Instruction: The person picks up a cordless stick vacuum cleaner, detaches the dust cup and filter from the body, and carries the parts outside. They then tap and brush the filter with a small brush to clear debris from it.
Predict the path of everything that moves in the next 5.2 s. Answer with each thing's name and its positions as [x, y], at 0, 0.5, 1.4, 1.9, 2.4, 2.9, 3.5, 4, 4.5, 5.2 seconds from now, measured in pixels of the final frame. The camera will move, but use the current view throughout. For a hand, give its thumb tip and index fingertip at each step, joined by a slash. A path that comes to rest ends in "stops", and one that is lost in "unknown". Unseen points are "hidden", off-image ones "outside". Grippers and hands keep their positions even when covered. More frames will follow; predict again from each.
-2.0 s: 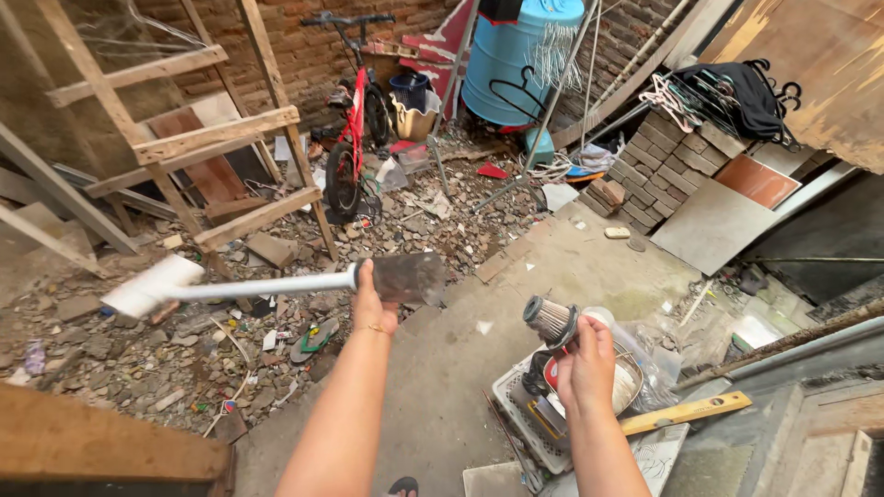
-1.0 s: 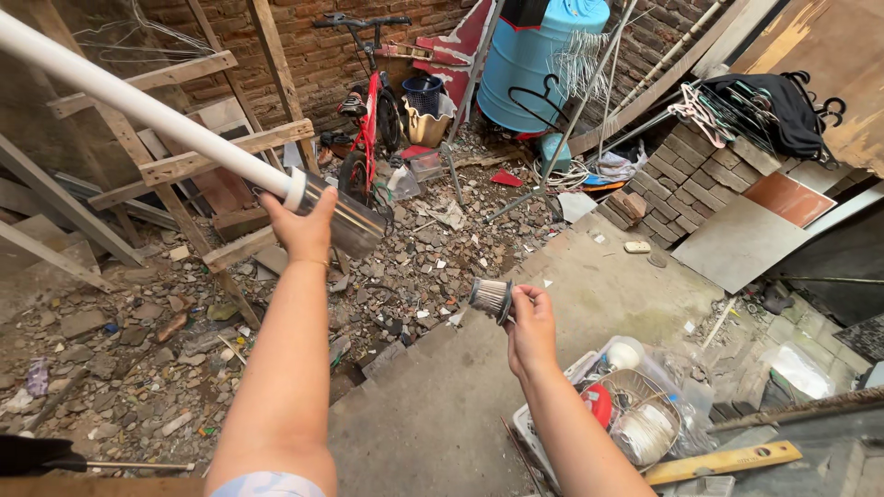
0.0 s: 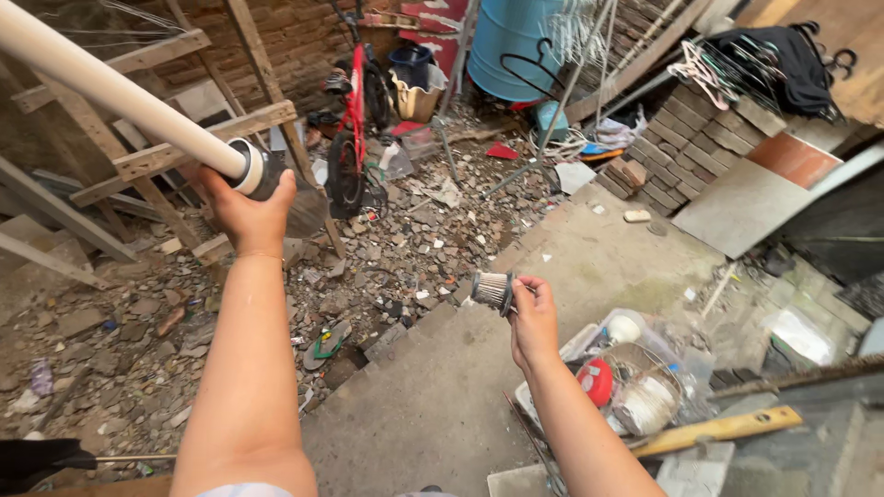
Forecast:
clear vacuum dust cup with white wand and floor head: [224, 157] [267, 161] [331, 185] [404, 235] [478, 315] [508, 461] outside outside outside outside
grey pleated vacuum filter: [493, 290] [511, 297] [460, 182] [488, 226] [581, 332] [594, 402] [565, 447] [540, 465] [546, 477] [529, 484]
left hand: [290, 174]/[204, 151] [326, 181]/[262, 157] [380, 217]/[321, 180] [440, 279]/[402, 221] [511, 357]/[473, 311] [506, 441]/[511, 435] outside/[453, 485] outside outside outside
right hand: [520, 285]/[521, 281] [539, 291]/[539, 287] [455, 187]/[464, 166] [493, 227]/[504, 210] [612, 330]/[615, 319] [624, 397]/[623, 384] [592, 439]/[591, 418] [564, 458]/[564, 437] [569, 471]/[569, 449] [553, 473]/[552, 454]

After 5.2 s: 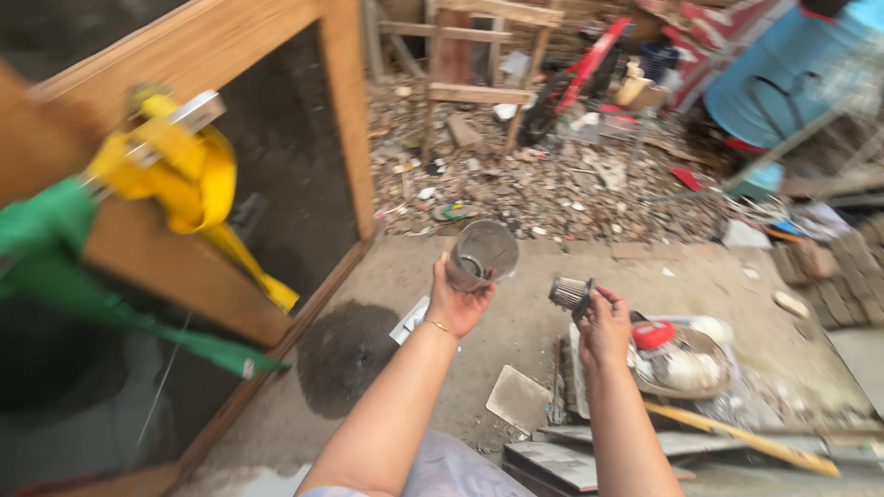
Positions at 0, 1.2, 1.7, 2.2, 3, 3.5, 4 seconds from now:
clear vacuum dust cup with white wand and floor head: [478, 262] outside outside outside outside outside outside
grey pleated vacuum filter: [572, 294] [418, 283] [395, 286] [406, 292] [397, 296] [351, 300] [343, 301]
left hand: [441, 253]/[477, 257] [140, 482]/[198, 444] outside outside outside outside outside
right hand: [595, 293]/[601, 288] [436, 269]/[440, 262] [413, 273]/[416, 265] [424, 278]/[426, 271] [415, 281]/[414, 274] [368, 283]/[365, 276] [361, 285]/[357, 278]

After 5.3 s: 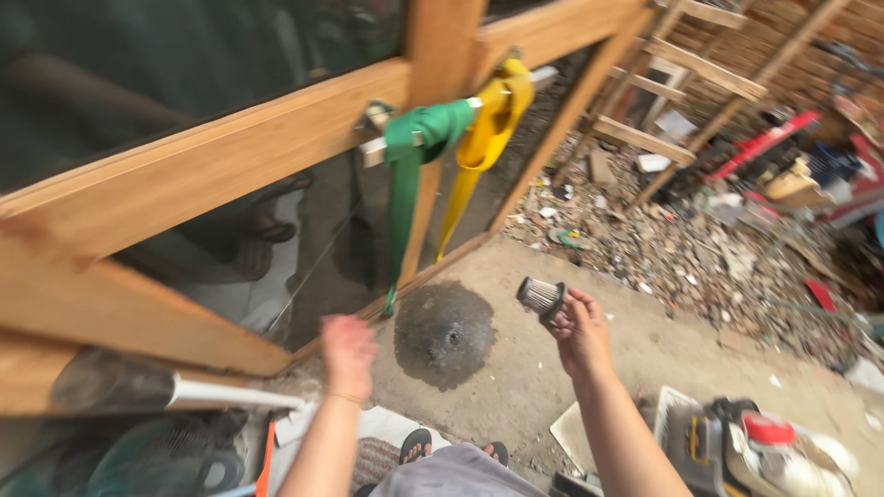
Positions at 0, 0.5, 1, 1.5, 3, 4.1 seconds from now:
grey pleated vacuum filter: [541, 297] [567, 323] [634, 378] [669, 413] [667, 400] [640, 280]
left hand: [335, 325]/[353, 322] [573, 359]/[552, 333] [639, 402]/[625, 371] [665, 433]/[660, 410] [669, 420]/[652, 399] [643, 294]/[620, 269]
right hand: [570, 297]/[572, 291] [600, 342]/[598, 336] [650, 414]/[652, 405] outside outside outside

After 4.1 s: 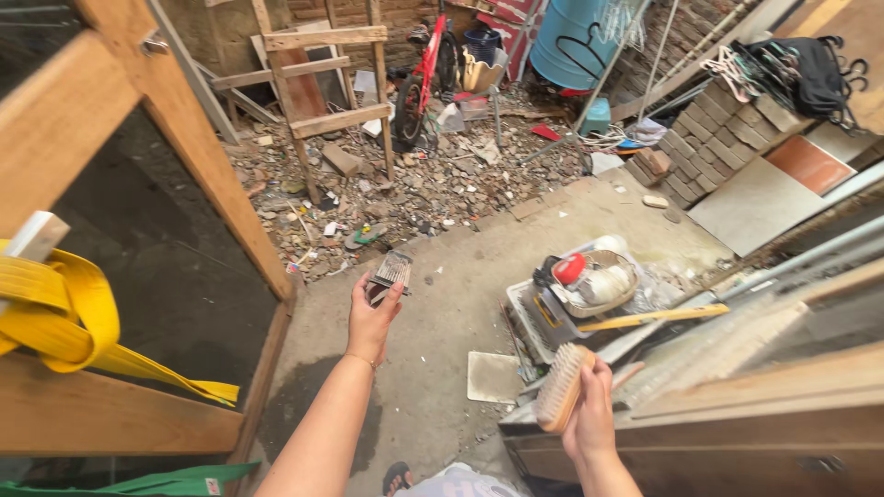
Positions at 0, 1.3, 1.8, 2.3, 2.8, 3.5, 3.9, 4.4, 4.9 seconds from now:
grey pleated vacuum filter: [391, 273] [381, 167] [376, 139] [355, 107] [340, 105] [332, 101] [342, 99] [334, 112] [334, 112]
small wooden scrub brush: [562, 388] [451, 175] [417, 135] [395, 101] [358, 84] [350, 85] [363, 83] [367, 84] [347, 89]
left hand: [398, 287]/[373, 273] [387, 170]/[368, 168] [382, 143]/[364, 141] [361, 109]/[345, 108] [349, 105]/[334, 110] [343, 95]/[329, 106] [352, 92]/[339, 105] [349, 112]/[320, 110] [349, 118]/[324, 104]
right hand: [590, 368]/[586, 352] [451, 170]/[457, 150] [416, 136]/[422, 119] [391, 106]/[400, 88] [358, 98]/[364, 75] [352, 97]/[354, 78] [362, 97]/[366, 74] [365, 97]/[372, 75] [349, 104]/[348, 81]

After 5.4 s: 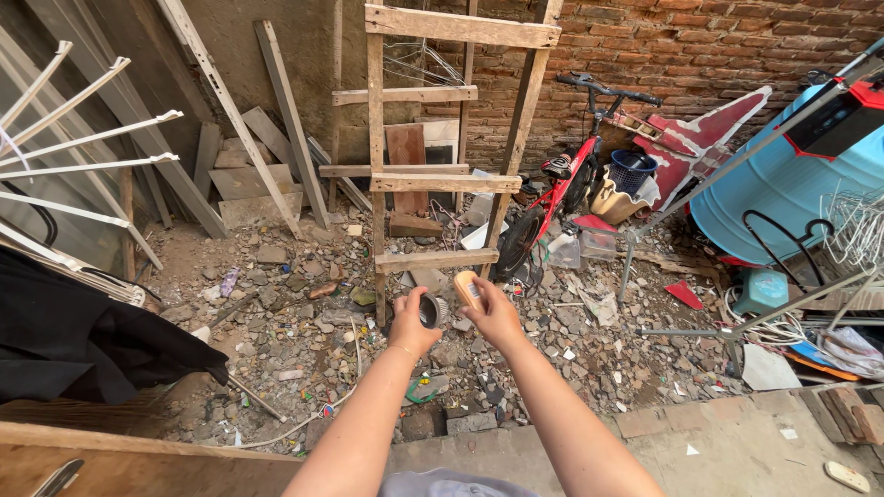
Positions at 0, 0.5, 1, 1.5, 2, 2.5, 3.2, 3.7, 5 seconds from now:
grey pleated vacuum filter: [431, 311] [441, 311] [446, 303] [454, 314] [466, 304] [463, 306] [465, 305] [472, 311] [479, 301]
small wooden scrub brush: [470, 291] [471, 297] [487, 295] [485, 303] [501, 301] [515, 300] [495, 302] [518, 306] [517, 299]
left hand: [438, 332]/[425, 290] [450, 332]/[433, 289] [462, 308]/[435, 301] [462, 309]/[443, 313] [486, 311]/[451, 297] [484, 315]/[448, 299] [484, 307]/[456, 304] [487, 316]/[459, 312] [496, 313]/[462, 278]
right hand: [464, 311]/[476, 278] [465, 315]/[476, 284] [481, 315]/[496, 283] [480, 322]/[494, 289] [492, 317]/[508, 292] [502, 315]/[523, 290] [490, 321]/[504, 293] [509, 323]/[525, 296] [509, 315]/[527, 286]

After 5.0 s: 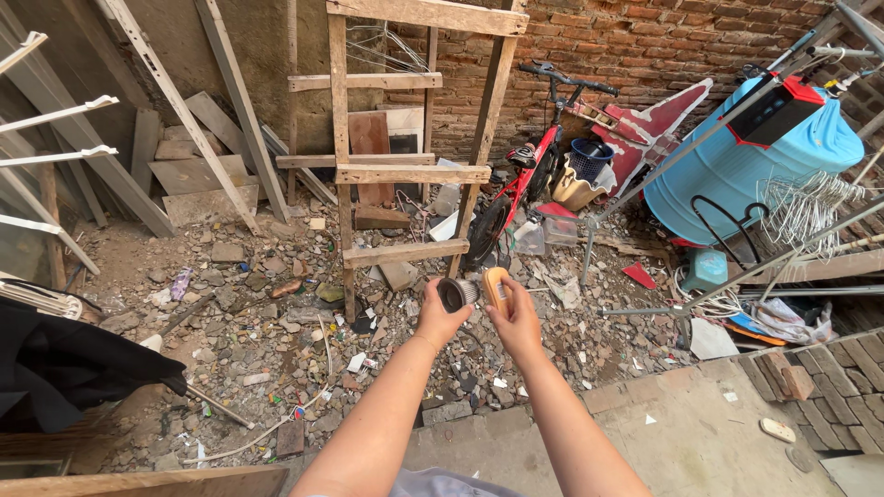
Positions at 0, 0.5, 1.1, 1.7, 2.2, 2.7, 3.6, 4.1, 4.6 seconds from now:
grey pleated vacuum filter: [456, 294] [456, 299] [478, 301] [482, 306] [491, 305] [489, 306] [502, 310] [497, 310] [493, 305]
small wooden scrub brush: [495, 291] [482, 295] [506, 296] [519, 305] [517, 315] [525, 324] [535, 311] [528, 304] [514, 298]
left hand: [474, 305]/[438, 272] [470, 318]/[444, 278] [482, 326]/[473, 281] [495, 311]/[475, 287] [504, 321]/[484, 287] [504, 316]/[483, 284] [514, 331]/[494, 288] [504, 331]/[494, 289] [488, 328]/[494, 286]
right hand: [487, 307]/[504, 278] [477, 315]/[489, 284] [498, 313]/[514, 288] [511, 321]/[529, 294] [516, 319]/[522, 306] [524, 334]/[532, 317] [526, 326]/[542, 301] [521, 321]/[534, 296] [509, 314]/[523, 289]

